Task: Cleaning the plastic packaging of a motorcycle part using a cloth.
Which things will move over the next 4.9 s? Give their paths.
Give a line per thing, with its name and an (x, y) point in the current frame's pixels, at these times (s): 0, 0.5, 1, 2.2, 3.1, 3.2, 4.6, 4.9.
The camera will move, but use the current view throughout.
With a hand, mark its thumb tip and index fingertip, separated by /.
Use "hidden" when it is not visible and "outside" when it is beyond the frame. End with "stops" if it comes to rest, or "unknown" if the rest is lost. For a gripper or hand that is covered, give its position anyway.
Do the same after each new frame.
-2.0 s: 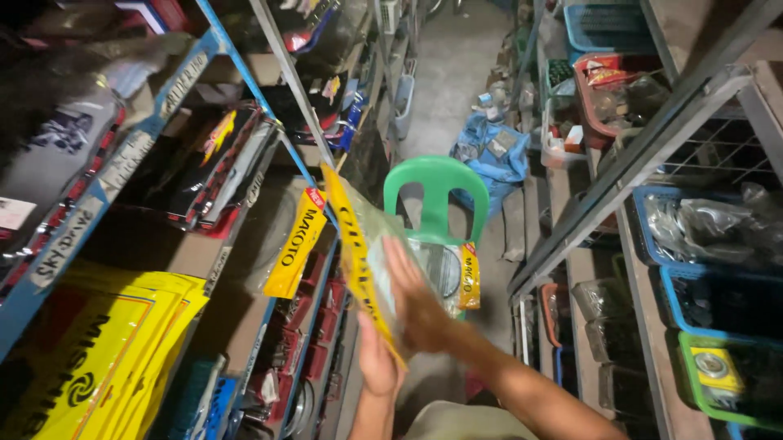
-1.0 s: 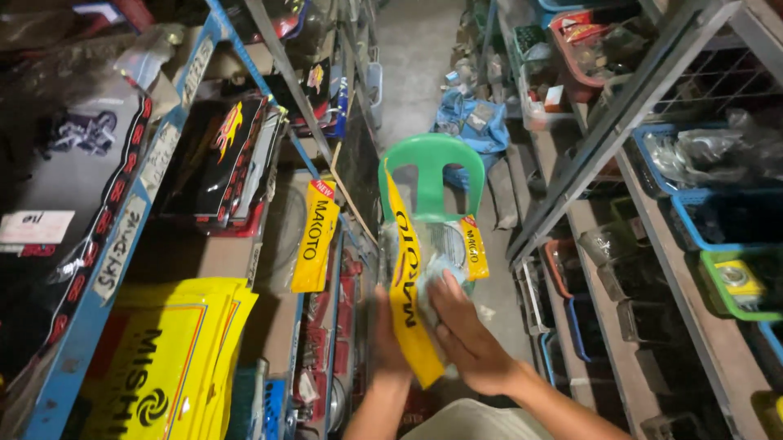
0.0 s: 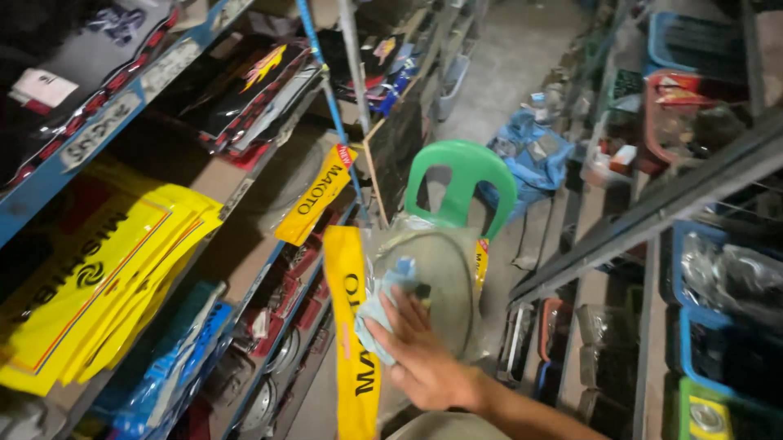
clear Makoto cable packet with yellow header: (406, 312) (379, 304) (333, 352) (386, 252) outside outside outside outside
light blue cloth: (387, 308) (357, 305) (309, 339) (360, 287) outside outside outside outside
left hand: (346, 302)/(375, 282) (329, 315)/(362, 286) (281, 345)/(312, 299) (352, 310)/(349, 276) outside outside outside outside
right hand: (391, 361)/(372, 318) (358, 357)/(344, 308) (288, 411)/(290, 357) (365, 327)/(356, 287) outside outside outside outside

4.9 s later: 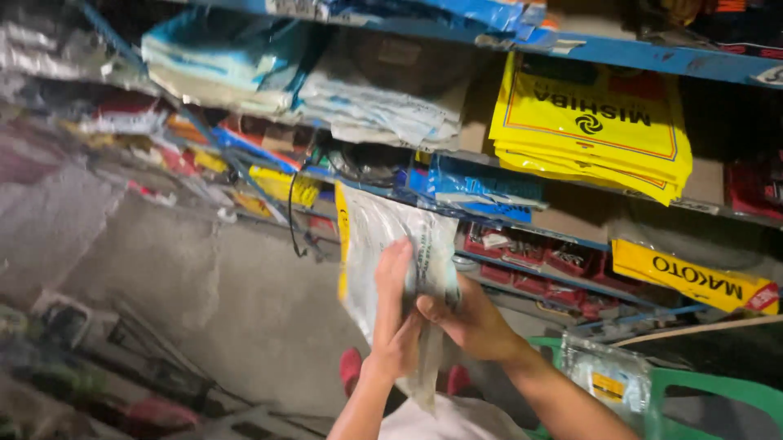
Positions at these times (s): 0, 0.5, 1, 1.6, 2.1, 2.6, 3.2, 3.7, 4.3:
clear Makoto cable packet with yellow header: (389, 275) (350, 262) (353, 260) (389, 252) (360, 258) (371, 261) (374, 298) (336, 272) (292, 266)
light blue cloth: (450, 288) (401, 260) (467, 211) (362, 296) (332, 287) (318, 284) (368, 225) (314, 258) (251, 321)
left hand: (425, 303)/(418, 248) (362, 276)/(350, 235) (332, 269)/(342, 256) (336, 284)/(368, 268) (309, 292)/(329, 250) (309, 294)/(340, 275) (324, 289)/(352, 270) (285, 296)/(308, 256) (246, 340)/(255, 291)
right hand: (421, 303)/(414, 290) (421, 284)/(410, 282) (485, 227)/(485, 202) (360, 335)/(347, 292) (335, 332)/(316, 294) (317, 314)/(318, 265) (362, 249)/(374, 204) (314, 285)/(316, 249) (260, 350)/(250, 298)

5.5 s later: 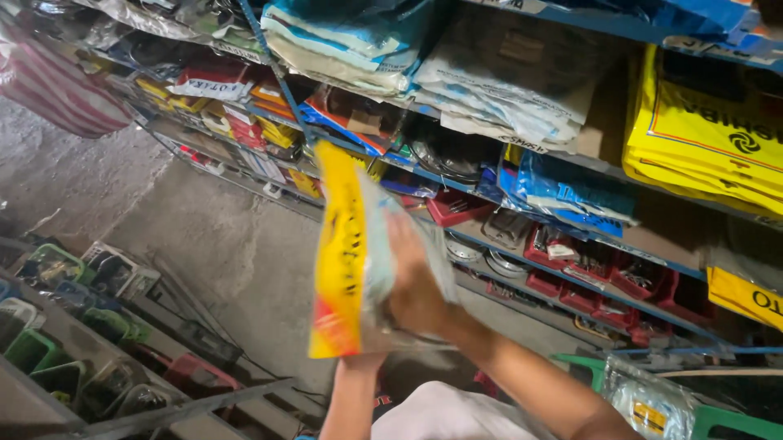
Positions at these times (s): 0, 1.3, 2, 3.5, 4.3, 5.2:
clear Makoto cable packet with yellow header: (373, 263) (393, 293) (367, 260) (381, 280) (391, 275) (400, 325)
light blue cloth: (380, 257) (389, 261) (352, 299) (355, 258) (374, 330) (391, 396)
left hand: (340, 307)/(354, 269) (367, 297)/(366, 268) (327, 320)/(346, 273) (344, 304)/(362, 271) (340, 319)/(356, 295) (363, 376)/(363, 322)
right hand: (384, 284)/(380, 227) (373, 289)/(375, 228) (365, 328)/(351, 283) (356, 289)/(338, 243) (383, 360)/(364, 315) (398, 414)/(374, 364)

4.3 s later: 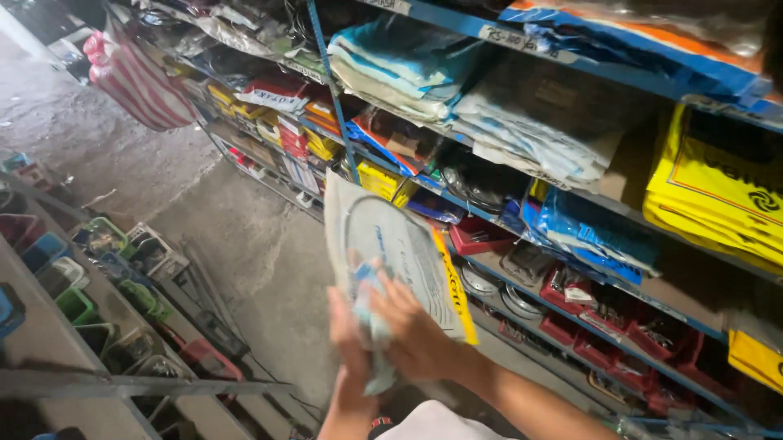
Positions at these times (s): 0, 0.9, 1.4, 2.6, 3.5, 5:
clear Makoto cable packet with yellow header: (394, 269) (396, 314) (337, 299) (264, 316) (280, 284) (284, 305)
light blue cloth: (371, 312) (378, 372) (321, 349) (319, 353) (320, 250) (228, 312)
left hand: (342, 301)/(361, 283) (356, 355)/(363, 308) (312, 355)/(322, 320) (240, 355)/(242, 296) (242, 340)/(253, 320) (285, 343)/(292, 326)
right hand: (376, 341)/(364, 298) (382, 391)/(366, 339) (337, 344)/(318, 313) (336, 352)/(304, 332) (334, 271)/(327, 251) (239, 311)/(212, 302)

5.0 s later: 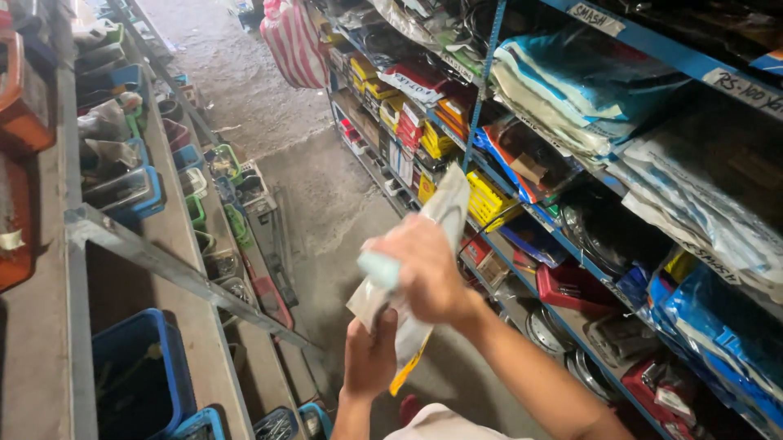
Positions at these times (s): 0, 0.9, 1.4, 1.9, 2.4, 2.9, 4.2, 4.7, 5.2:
clear Makoto cable packet with yellow header: (414, 281) (375, 310) (382, 281) (400, 290) (404, 287) (387, 279) (414, 279) (413, 278) (408, 307)
light blue cloth: (380, 268) (421, 213) (433, 178) (402, 246) (413, 232) (416, 218) (488, 165) (443, 198) (397, 243)
left hand: (390, 317)/(400, 303) (323, 310)/(342, 293) (303, 306)/(301, 288) (373, 276)/(361, 260) (308, 274)/(312, 277) (291, 261)/(299, 280) (366, 273)/(365, 270) (369, 270)/(365, 261) (396, 260)/(398, 258)
right hand: (393, 272)/(367, 253) (443, 209)/(446, 221) (448, 184)/(442, 202) (408, 249)/(394, 237) (422, 228)/(431, 235) (425, 216)/(439, 227) (488, 174)/(474, 170) (450, 198)/(454, 222) (418, 237)/(400, 227)

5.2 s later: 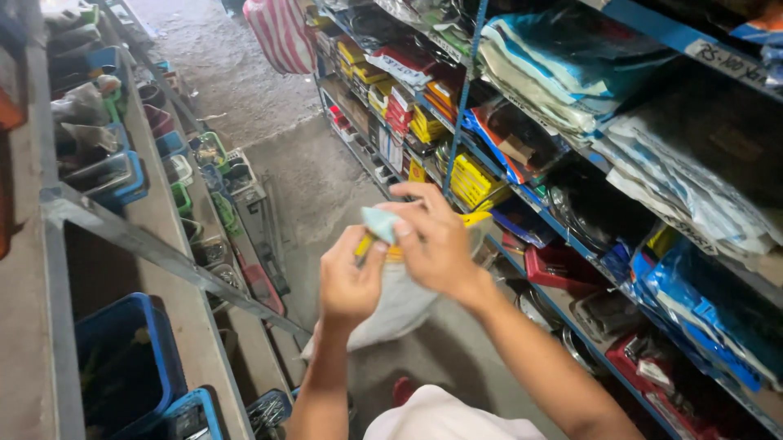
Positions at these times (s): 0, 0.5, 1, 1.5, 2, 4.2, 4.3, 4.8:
clear Makoto cable packet with yellow header: (391, 287) (392, 291) (387, 293) (391, 274) (416, 283) (557, 327) (535, 319) (495, 295)
light blue cloth: (380, 224) (395, 240) (430, 232) (464, 205) (433, 225) (544, 368) (546, 366) (485, 326)
left hand: (381, 242)/(383, 240) (358, 251)/(362, 250) (335, 251)/(338, 253) (297, 253)/(309, 249) (410, 256)/(392, 228) (505, 369)/(504, 340) (499, 368)/(500, 337) (502, 351)/(481, 292)
right hand: (401, 217)/(384, 208) (405, 235)/(419, 249) (440, 222)/(451, 247) (481, 192)/(461, 210) (431, 224)/(432, 243) (568, 395)/(547, 346) (557, 406)/(544, 349) (488, 362)/(467, 334)

